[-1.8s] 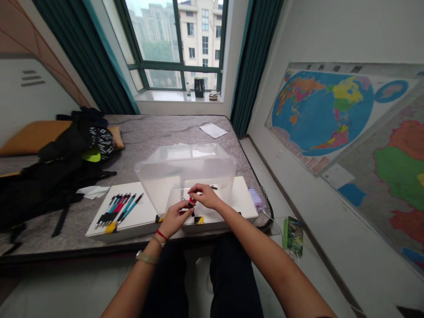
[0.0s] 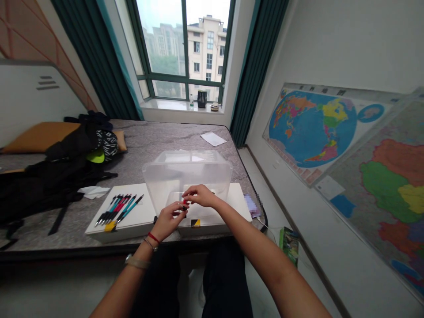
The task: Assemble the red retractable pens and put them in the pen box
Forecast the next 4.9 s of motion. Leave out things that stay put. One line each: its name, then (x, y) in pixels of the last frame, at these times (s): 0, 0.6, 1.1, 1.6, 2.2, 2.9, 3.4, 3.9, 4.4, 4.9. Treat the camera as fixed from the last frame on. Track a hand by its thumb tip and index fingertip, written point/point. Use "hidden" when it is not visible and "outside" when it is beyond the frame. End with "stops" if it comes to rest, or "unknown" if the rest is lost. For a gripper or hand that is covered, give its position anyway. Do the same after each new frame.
red retractable pen: (185, 204) (184, 197) (179, 198) (184, 202) (185, 203) (188, 201) (198, 198) (202, 193) (202, 195) (194, 201)
left hand: (187, 211)/(190, 208) (187, 203)/(188, 199) (183, 202)/(184, 199) (185, 209)/(188, 205) (186, 210)/(189, 207) (189, 210)/(191, 206) (189, 203)/(190, 201) (180, 201)/(183, 201) (180, 202)/(184, 201) (187, 203)/(190, 202)
right hand: (185, 198)/(183, 197) (194, 201)/(190, 194) (188, 203)/(187, 202) (186, 195)/(186, 196) (186, 195)/(185, 196) (189, 200)/(187, 198) (198, 193)/(197, 193) (200, 193)/(199, 193) (201, 196)/(199, 196) (196, 201)/(194, 201)

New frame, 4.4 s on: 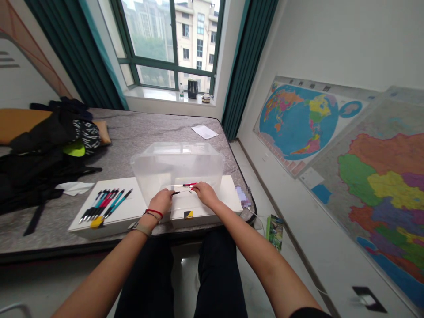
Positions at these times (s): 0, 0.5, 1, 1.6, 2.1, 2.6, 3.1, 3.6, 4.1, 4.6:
red retractable pen: (193, 188) (186, 194) (187, 196) (189, 200) (191, 198) (190, 195) (185, 197) (187, 197) stops
left hand: (172, 195)/(176, 194) (179, 196)/(182, 195) (178, 196)/(181, 195) (188, 201)/(189, 199) (187, 199)/(186, 198) (186, 199)/(184, 197) (182, 198)/(180, 196) (181, 199)/(181, 199) (184, 198)/(182, 197) (184, 197)/(183, 195)
right hand: (193, 189)/(191, 189) (188, 194)/(185, 194) (188, 198)/(188, 197) (190, 194)/(188, 195) (189, 200)/(190, 198) (190, 198)/(192, 196) (189, 196)/(191, 202) (192, 194)/(193, 196) (194, 191)/(194, 194) (195, 190)/(194, 193)

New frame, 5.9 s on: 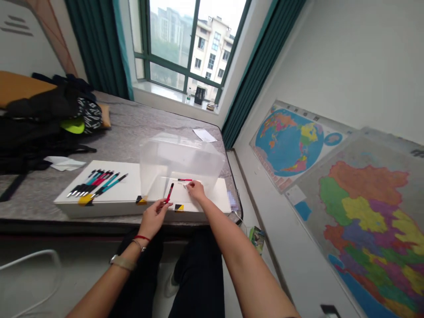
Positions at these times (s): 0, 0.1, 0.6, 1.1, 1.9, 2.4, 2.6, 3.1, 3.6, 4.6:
red retractable pen: (169, 194) (169, 195) (167, 200) (167, 195) (169, 209) (169, 217) (171, 219) (174, 215) stops
left hand: (170, 204)/(169, 199) (169, 206)/(169, 202) (164, 209)/(167, 208) (165, 202)/(167, 201) (161, 218)/(166, 210) (162, 224)/(168, 216) (164, 226)/(170, 219) (168, 223)/(171, 215) (162, 222)/(167, 213) (165, 219)/(164, 214)
right hand: (188, 185)/(187, 186) (187, 185)/(186, 183) (185, 185)/(182, 185) (184, 175)/(184, 175) (189, 195)/(187, 194) (190, 203)/(187, 202) (190, 204)/(188, 207) (191, 206)/(192, 214) (189, 207)/(194, 220) (195, 206)/(192, 208)

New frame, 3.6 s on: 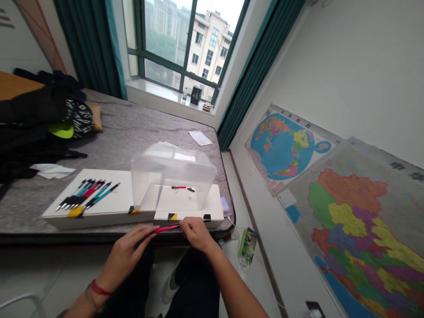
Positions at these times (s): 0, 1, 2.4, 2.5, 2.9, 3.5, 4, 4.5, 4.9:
red retractable pen: (166, 229) (167, 228) (165, 230) (160, 229) (90, 194) (110, 191) (107, 194) stops
red retractable pen: (179, 187) (179, 187) (179, 187) (179, 187) (179, 187) (179, 187) (179, 188) (175, 204) (164, 219)
left hand: (154, 239)/(159, 229) (157, 237)/(156, 230) (161, 225)/(162, 221) (153, 223)/(155, 220) (102, 195)/(96, 197) (110, 191)/(106, 186) (146, 258)/(150, 254) (157, 218)/(155, 209) (158, 219)/(159, 214)
right hand: (181, 222)/(185, 235) (187, 221)/(184, 222) (182, 244)/(174, 245) (183, 241)/(170, 243) (171, 249)/(168, 255) (180, 212)/(178, 213) (184, 188)/(180, 189) (174, 205)/(172, 203) (162, 223)/(161, 219)

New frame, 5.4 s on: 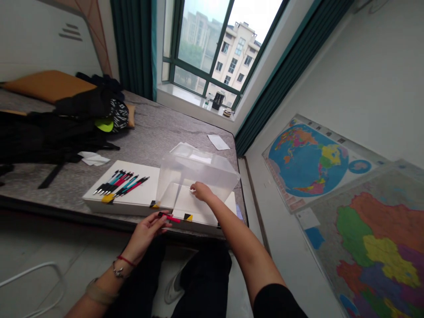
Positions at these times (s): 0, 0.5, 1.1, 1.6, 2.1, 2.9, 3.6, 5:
black pen grip tip: (208, 193) (208, 193) (208, 193) (208, 193) (208, 193) (208, 193) hidden (198, 186)
thin pen refill: hidden hidden hidden hidden hidden (182, 185) (196, 190) (197, 193)
left hand: (167, 218)/(168, 213) (167, 218)/(168, 214) (164, 219)/(165, 216) (167, 221)/(168, 217) (166, 223)/(167, 218) (165, 220)/(164, 214) (189, 190)/(191, 189) (201, 189)/(200, 187)
right hand: (194, 192)/(191, 190) (192, 193)/(190, 192) (195, 189)/(194, 189) (199, 189)/(196, 190) (192, 187)/(190, 188) (192, 186)/(188, 186) (201, 195)/(198, 194) (196, 200)/(195, 198)

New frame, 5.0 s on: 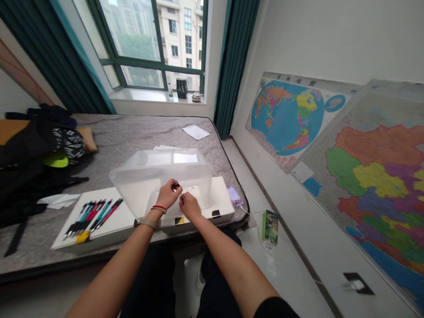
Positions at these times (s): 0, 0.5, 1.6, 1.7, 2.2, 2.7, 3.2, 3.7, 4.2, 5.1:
red retractable pen: hidden (155, 206) (153, 211) (152, 210) (153, 213) (147, 225) (146, 225) (144, 221) (148, 223) (154, 223)
black pen grip tip: (176, 186) (164, 200) (161, 204) (159, 205) (160, 209) (152, 218) (151, 218) (144, 214) (143, 203) (148, 205)
thin pen refill: (181, 193) (172, 193) hidden hidden hidden hidden hidden hidden hidden hidden
left hand: (180, 188)/(180, 186) (166, 203)/(164, 200) (160, 210)/(158, 207) (160, 210)/(158, 207) (162, 213)/(161, 210) (150, 223)/(152, 222) (149, 225)/(151, 223) (144, 219)/(147, 222) (146, 205)/(149, 204) (151, 207)/(154, 205)
right hand: (182, 200)/(180, 199) (177, 191)/(176, 192) (163, 197)/(164, 197) (163, 196)/(164, 196) (164, 205)/(161, 204) (181, 190)/(177, 189) (177, 193)/(176, 193) (176, 191)/(175, 190) (157, 233)/(157, 228) (158, 236)/(164, 228)

